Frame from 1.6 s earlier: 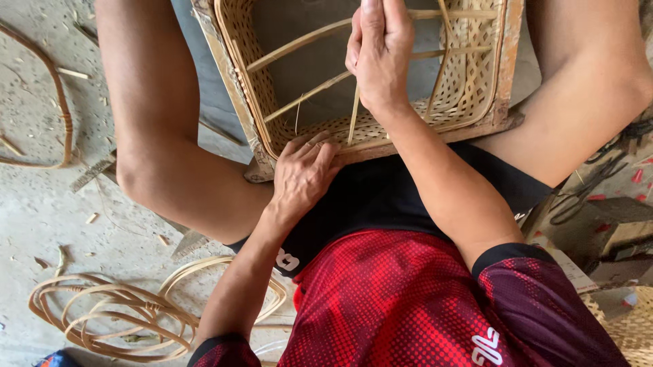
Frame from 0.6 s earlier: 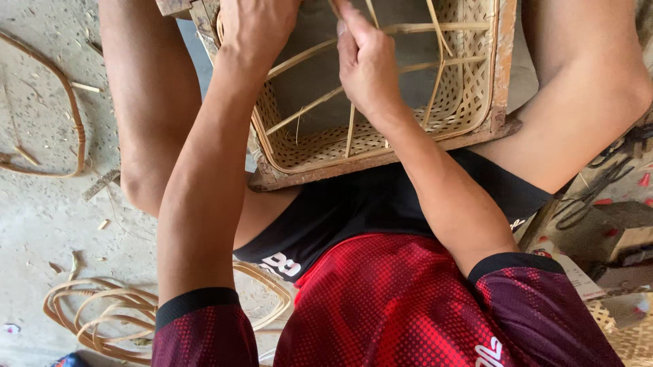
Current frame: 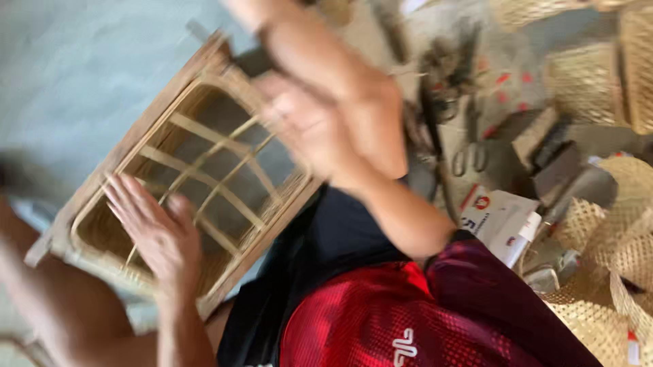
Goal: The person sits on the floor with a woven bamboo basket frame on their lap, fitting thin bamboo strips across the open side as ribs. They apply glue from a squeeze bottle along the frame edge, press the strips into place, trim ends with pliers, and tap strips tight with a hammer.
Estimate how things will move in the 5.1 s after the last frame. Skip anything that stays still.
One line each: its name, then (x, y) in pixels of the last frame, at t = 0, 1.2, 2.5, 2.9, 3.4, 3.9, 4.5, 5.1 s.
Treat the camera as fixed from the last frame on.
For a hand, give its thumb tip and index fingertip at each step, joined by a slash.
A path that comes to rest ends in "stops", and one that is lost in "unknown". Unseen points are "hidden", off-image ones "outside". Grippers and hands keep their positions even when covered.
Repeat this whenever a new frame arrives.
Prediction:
woven bamboo basket in wooden clamp frame: (194, 183) (211, 160) (232, 150) (232, 152) (203, 170) (183, 178) (204, 172) (218, 140)
wooden beating block: hidden hidden hidden hidden hidden hidden (420, 157) (301, 225)
left hand: (176, 190)/(120, 170) (218, 268)/(204, 259) (228, 245)/(231, 252) (228, 247)/(232, 253) (222, 252)/(224, 251) (198, 256)/(192, 256) (194, 271)/(158, 251) (191, 261)/(150, 240)

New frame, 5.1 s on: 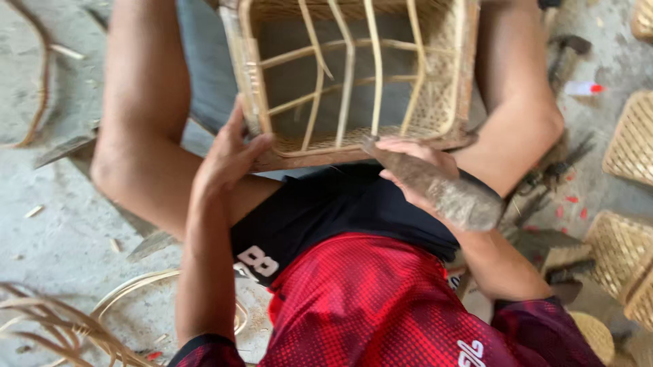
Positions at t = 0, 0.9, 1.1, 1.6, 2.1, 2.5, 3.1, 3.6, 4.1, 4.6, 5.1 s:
woven bamboo basket in wooden clamp frame: (352, 66) (359, 76) (358, 79) (338, 81) (326, 85) (337, 86) (342, 76) (341, 61) stops
wooden beating block: (444, 189) outside outside outside outside (583, 101) hidden hidden hidden hidden hidden
metal pliers: hidden hidden hidden hidden hidden hidden hidden hidden (396, 60) (331, 19) (331, 16)
left hand: (272, 139)/(250, 90) (271, 127)/(250, 89) (269, 132)/(249, 94) (261, 137)/(247, 102) (250, 144)/(243, 116) (454, 91)/(470, 46) outside outside (352, 122)/(358, 105) (344, 89)/(359, 100) (350, 85)/(366, 96)
right hand: (385, 176)/(395, 149) (305, 12)/outside outside outside outside (543, 150)/(567, 150) (453, 147)/(461, 138) (461, 73)/(466, 59) (428, 87)/(407, 66) (336, 31)/(337, 41) (327, 36)/(329, 35)

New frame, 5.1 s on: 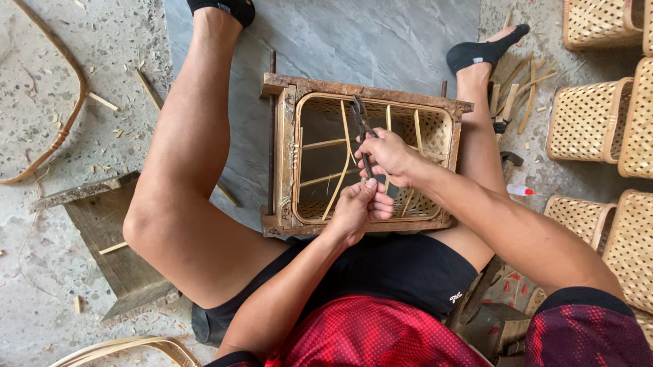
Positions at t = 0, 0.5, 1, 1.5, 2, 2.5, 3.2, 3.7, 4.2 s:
woven bamboo basket in wooden clamp frame: (367, 158) (367, 158) (338, 167) (325, 166) (338, 176) (374, 163) (375, 161) (372, 165) (370, 170)
metal pliers: (364, 133) (382, 145) (504, 250) hidden hidden hidden hidden hidden hidden
glue bottle with red nozzle: (520, 191) (520, 191) (520, 191) (527, 201) (547, 149) (382, 97) (385, 96) (397, 97) (406, 101)
left hand: (372, 180)/(383, 190) (380, 207)/(385, 221) (291, 181)/(280, 159) (279, 174)/(272, 163) (283, 169)/(264, 154) (286, 155)/(277, 141) stops
right hand: (360, 145)/(359, 143) (398, 174)/(393, 157) (491, 250)/(492, 250) (514, 186)/(551, 191) (524, 148)/(543, 143) (380, 111)/(379, 93) (379, 103)/(383, 93) (385, 105)/(395, 94) (394, 110)/(404, 97)

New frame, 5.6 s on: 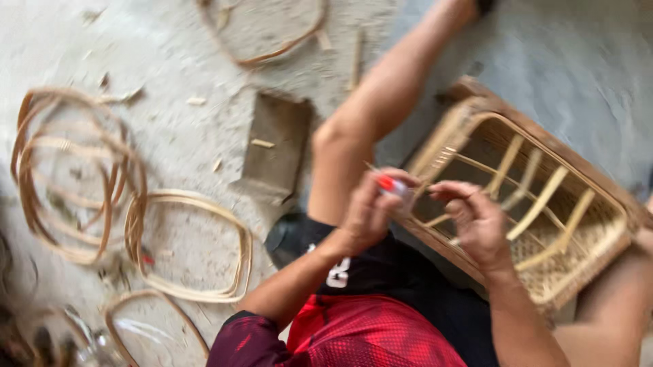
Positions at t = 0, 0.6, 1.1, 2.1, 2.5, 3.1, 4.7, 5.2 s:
glue bottle with red nozzle: (396, 188) (260, 173) (290, 130) (276, 128) (284, 129) hidden (495, 165) (483, 170)
small bamboo offcut: (323, 40) (323, 31) (294, 77) (291, 88) (293, 82) hidden hidden hidden
left hand: (390, 190)/(402, 175) (273, 169)/(262, 155) (296, 127)/(287, 113) (291, 131)/(274, 108) (288, 137)/(277, 115) (331, 111)/(328, 94) (373, 32)/(388, 39) (382, 38)/(393, 53)
right hand: (445, 202)/(442, 187) (319, 30)/(330, 28) (296, 75)/(299, 72) (296, 86)/(302, 86) (299, 85)/(303, 85) (323, 137)/(311, 103) (487, 175)/(487, 158) (473, 180)/(480, 163)

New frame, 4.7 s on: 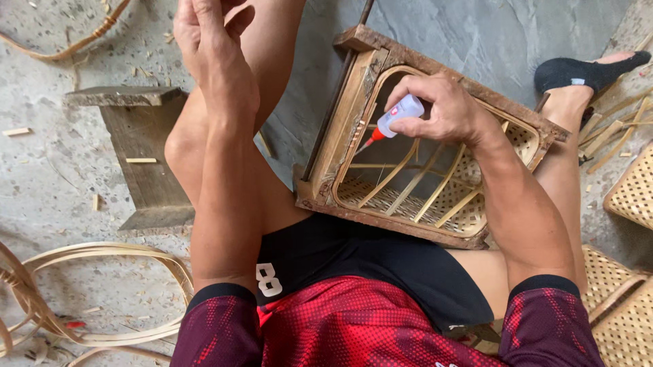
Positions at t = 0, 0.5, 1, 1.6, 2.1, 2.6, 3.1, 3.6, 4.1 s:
glue bottle with red nozzle: (399, 116) (388, 127) (399, 114) (412, 89) (425, 65) (436, 47) (491, 91) (471, 95) (468, 93)
left hand: outside outside/(243, 9) outside/(244, 20) outside/(248, 6) outside outside outside/(256, 4) (249, 5)/(283, 16) (255, 4)/(289, 18)
right hand: (393, 130)/(390, 110) (380, 140)/(384, 119) (388, 124)/(394, 104) (400, 97)/(410, 77) (412, 74)/(427, 56) (429, 51)/(442, 40) (484, 95)/(499, 78) (460, 100)/(477, 84) (454, 95)/(474, 80)

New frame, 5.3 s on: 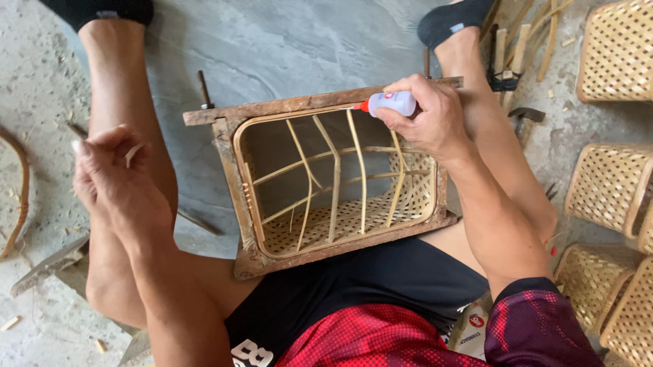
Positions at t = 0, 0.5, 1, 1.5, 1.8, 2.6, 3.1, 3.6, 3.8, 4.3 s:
glue bottle with red nozzle: (390, 104) (427, 107) (459, 110) (493, 139) (479, 170) (467, 173) (466, 193) (466, 209) (464, 217) (467, 236)
left hand: (78, 150)/(124, 144) (78, 158)/(120, 153) (83, 166)/(121, 158) (80, 161)/(121, 156) (89, 165)/(122, 157) (93, 165)/(123, 158) (98, 162)/(118, 150) (106, 164)/(127, 149) (98, 169)/(121, 151) (116, 169)/(136, 160)
right hand: (376, 111)/(393, 91) (411, 111)/(429, 95) (443, 113)/(463, 97) (485, 143)/(496, 131) (469, 170)/(490, 163) (452, 170)/(480, 164) (451, 190)/(477, 185) (452, 205)/(476, 201) (452, 212)/(473, 210) (454, 228)/(473, 227)

